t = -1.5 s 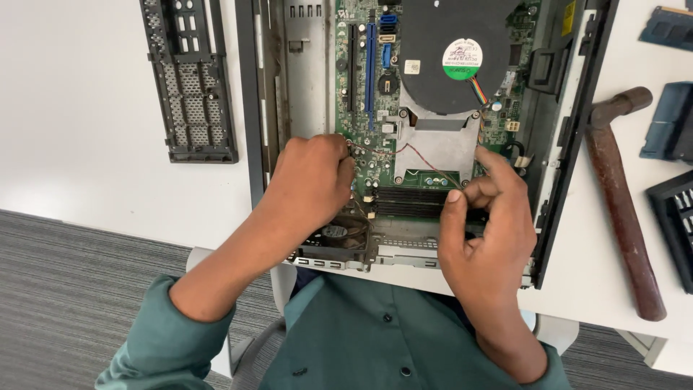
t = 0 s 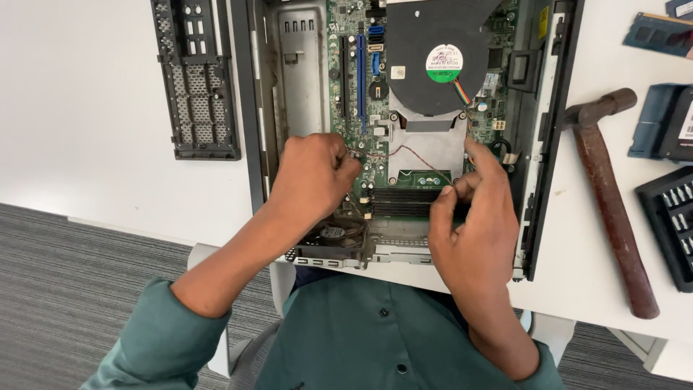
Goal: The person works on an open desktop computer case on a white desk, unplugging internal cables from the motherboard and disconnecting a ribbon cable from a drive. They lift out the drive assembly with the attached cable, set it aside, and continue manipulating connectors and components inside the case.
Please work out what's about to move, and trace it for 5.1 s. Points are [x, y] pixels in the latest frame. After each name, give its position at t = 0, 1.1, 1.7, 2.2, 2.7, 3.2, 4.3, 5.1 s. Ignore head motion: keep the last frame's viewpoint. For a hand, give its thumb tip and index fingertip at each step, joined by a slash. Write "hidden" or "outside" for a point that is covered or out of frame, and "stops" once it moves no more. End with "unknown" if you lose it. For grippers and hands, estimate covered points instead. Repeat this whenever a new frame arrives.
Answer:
left hand: [351, 162]/[336, 173] [342, 161]/[335, 168] [345, 166]/[336, 173] [344, 169]/[351, 154] [348, 167]/[351, 152] [341, 173]/[345, 164] [337, 174]/[345, 168] [338, 175]/[350, 164]

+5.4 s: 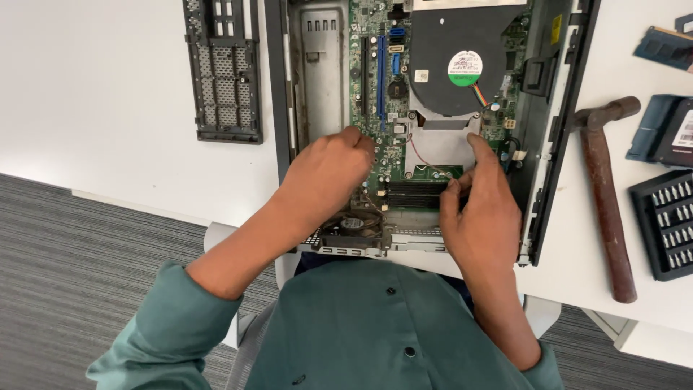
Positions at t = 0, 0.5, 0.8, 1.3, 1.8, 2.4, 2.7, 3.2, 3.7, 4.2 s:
open desktop computer case: [422, 118] [422, 118] [422, 118] [399, 113] [376, 105] [368, 97] stops
left hand: [346, 162]/[356, 155] [350, 156]/[355, 152] [362, 166]/[363, 152] [287, 164]/[253, 116] [278, 159]/[252, 109] [277, 156]/[250, 104] [276, 156]/[252, 106] [278, 155]/[253, 104] [276, 155]/[251, 103] [275, 156]/[247, 104]
right hand: [454, 184]/[474, 135] [456, 184]/[475, 134] [443, 188]/[475, 137] [352, 160]/[361, 153] [354, 154]/[365, 153] [346, 149]/[361, 149] [349, 147]/[360, 150] stops

